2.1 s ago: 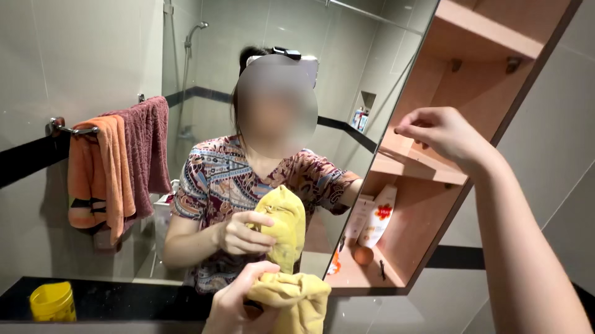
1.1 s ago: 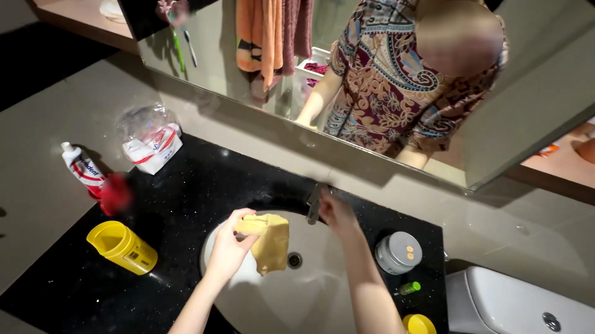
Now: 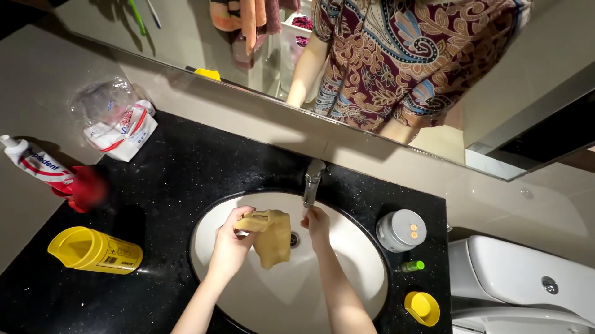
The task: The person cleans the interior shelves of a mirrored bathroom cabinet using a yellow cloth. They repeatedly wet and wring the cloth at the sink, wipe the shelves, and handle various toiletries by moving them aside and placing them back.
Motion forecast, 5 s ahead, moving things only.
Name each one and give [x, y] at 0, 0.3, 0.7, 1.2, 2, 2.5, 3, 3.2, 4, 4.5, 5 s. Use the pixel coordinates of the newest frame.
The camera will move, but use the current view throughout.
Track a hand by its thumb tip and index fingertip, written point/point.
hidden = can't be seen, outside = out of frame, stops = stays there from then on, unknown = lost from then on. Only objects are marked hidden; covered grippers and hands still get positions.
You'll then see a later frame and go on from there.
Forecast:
yellow cloth: [270, 235] [279, 238] [279, 238] [292, 241] [412, 239] [507, 216] hidden hidden outside outside hidden
left hand: [259, 229]/[254, 209] [270, 231]/[265, 211] [271, 231]/[266, 211] [283, 234]/[280, 214] [411, 226]/[408, 198] [501, 205]/[499, 187] [525, 165]/[538, 155] [486, 171]/[496, 180] [523, 55]/[562, 111] [507, 37]/[551, 93] [476, 65]/[514, 106]
right hand: [309, 211]/[305, 209] [326, 190]/[326, 179] [309, 210]/[306, 203] [401, 229]/[401, 226] [446, 249]/[431, 220] [522, 252]/[516, 205] unknown

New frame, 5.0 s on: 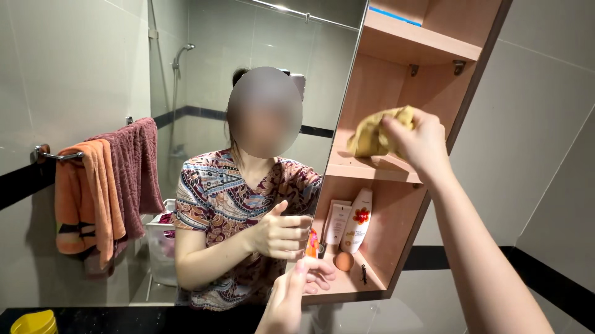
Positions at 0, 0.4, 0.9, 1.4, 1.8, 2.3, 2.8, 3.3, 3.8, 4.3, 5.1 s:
yellow cloth: [379, 133] [337, 151] [330, 154] [332, 142] [313, 136] [344, 135] [310, 131] [321, 144] [330, 139] [404, 146] [382, 134]
left hand: [299, 263]/[327, 272] [301, 271]/[330, 281] [312, 254]/[342, 264] [305, 259]/[334, 272] [305, 262]/[336, 274] [288, 255]/[319, 266] [282, 210]/[313, 221] [273, 189]/[306, 196] [271, 188]/[304, 194] [255, 192]/[293, 201] [304, 186]/[338, 200]
right hand: [381, 121]/[381, 120] [325, 149]/[319, 146] [323, 175]/[323, 155] [319, 163]/[310, 153] [301, 123]/[297, 122] [341, 131]/[337, 129] [309, 125]/[314, 119] [322, 154]/[322, 143] [313, 176]/[314, 150] [403, 161]/[414, 142] [369, 128]/[371, 129]

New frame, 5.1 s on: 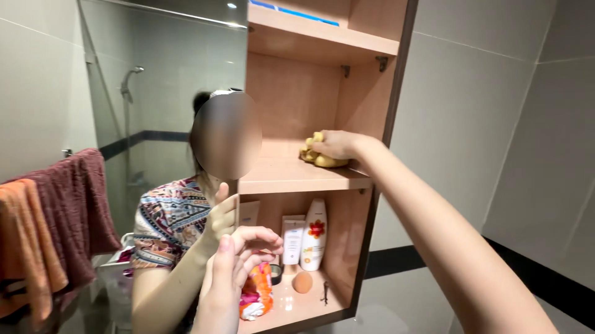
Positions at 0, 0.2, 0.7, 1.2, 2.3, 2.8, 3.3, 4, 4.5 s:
yellow cloth: [322, 152] [327, 152] [254, 154] [301, 144] [263, 152] [349, 163] [278, 153] [303, 163] [295, 157]
left hand: [224, 234]/[270, 240] [245, 236]/[289, 245] [213, 247]/[262, 248] [209, 244]/[259, 247] [179, 239]/[233, 237] [170, 241]/[224, 236] [170, 248]/[227, 242] [209, 203]/[254, 204] [144, 199]/[201, 193]
right hand: [306, 147]/[310, 147] [317, 141]/[325, 140] [249, 146]/[259, 142] [300, 122]/[292, 124] [267, 147]/[283, 124] [353, 162]/[355, 150] [277, 147]/[288, 133] [293, 166]/[304, 147] [296, 162]/[300, 151]

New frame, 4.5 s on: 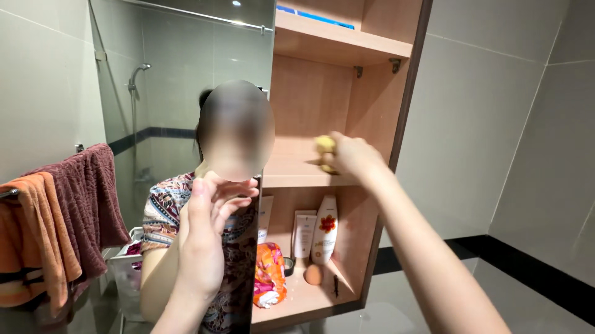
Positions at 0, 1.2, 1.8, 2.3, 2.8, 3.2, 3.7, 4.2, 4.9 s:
yellow cloth: [326, 152] [297, 147] [263, 162] [327, 200] [303, 180] [328, 141] [335, 146] [273, 146] [319, 155]
left hand: [197, 181]/[245, 180] [170, 205]/[224, 200] [164, 192]/[222, 190] [164, 199]/[223, 194] [163, 200]/[223, 197] [173, 203]/[231, 201] [164, 205]/[221, 204] [172, 190]/[226, 190] [145, 202]/[206, 202]
right hand: [327, 157]/[331, 146] [293, 146]/[302, 135] [259, 181]/[261, 153] [313, 219]/[312, 202] [308, 190]/[298, 178] [335, 140]/[311, 135] [335, 149]/[342, 152] [273, 155]/[271, 144] [321, 157]/[317, 150]

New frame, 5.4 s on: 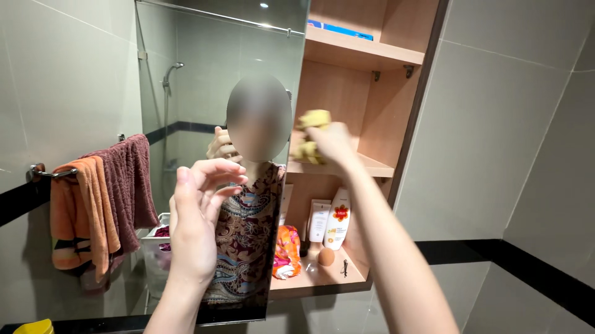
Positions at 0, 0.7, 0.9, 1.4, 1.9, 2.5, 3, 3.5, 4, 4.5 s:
yellow cloth: [312, 135] [316, 150] [309, 177] [315, 175] [357, 77] [370, 193] outside outside outside outside
left hand: [182, 170]/[234, 173] [210, 165]/[255, 168] [217, 163]/[259, 170] [228, 166]/[268, 171] [208, 188]/[251, 193] [230, 254]/[262, 250] outside outside outside outside
right hand: [309, 130]/[313, 134] [312, 153]/[310, 144] [320, 172]/[317, 166] [316, 178]/[319, 165] [349, 93]/[356, 75] [391, 180]/[381, 180] outside outside outside outside

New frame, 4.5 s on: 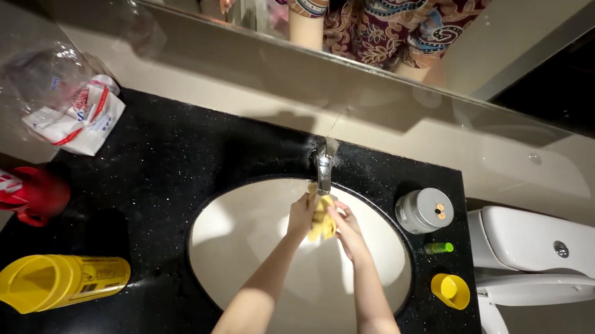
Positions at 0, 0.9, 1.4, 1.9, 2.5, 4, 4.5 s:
yellow cloth: [322, 216] [312, 222] [307, 234] [283, 220] [264, 222] [302, 210] [303, 219]
left hand: [315, 197]/[315, 203] [302, 204]/[298, 205] [297, 205]/[301, 209] [274, 203]/[270, 206] [257, 200]/[250, 203] [292, 200]/[310, 196] [291, 200]/[298, 204]
right hand: [334, 209]/[333, 205] [319, 201]/[314, 207] [307, 202]/[312, 210] [307, 199]/[296, 199] [295, 221]/[290, 230] [315, 199]/[312, 198] [301, 199]/[304, 201]

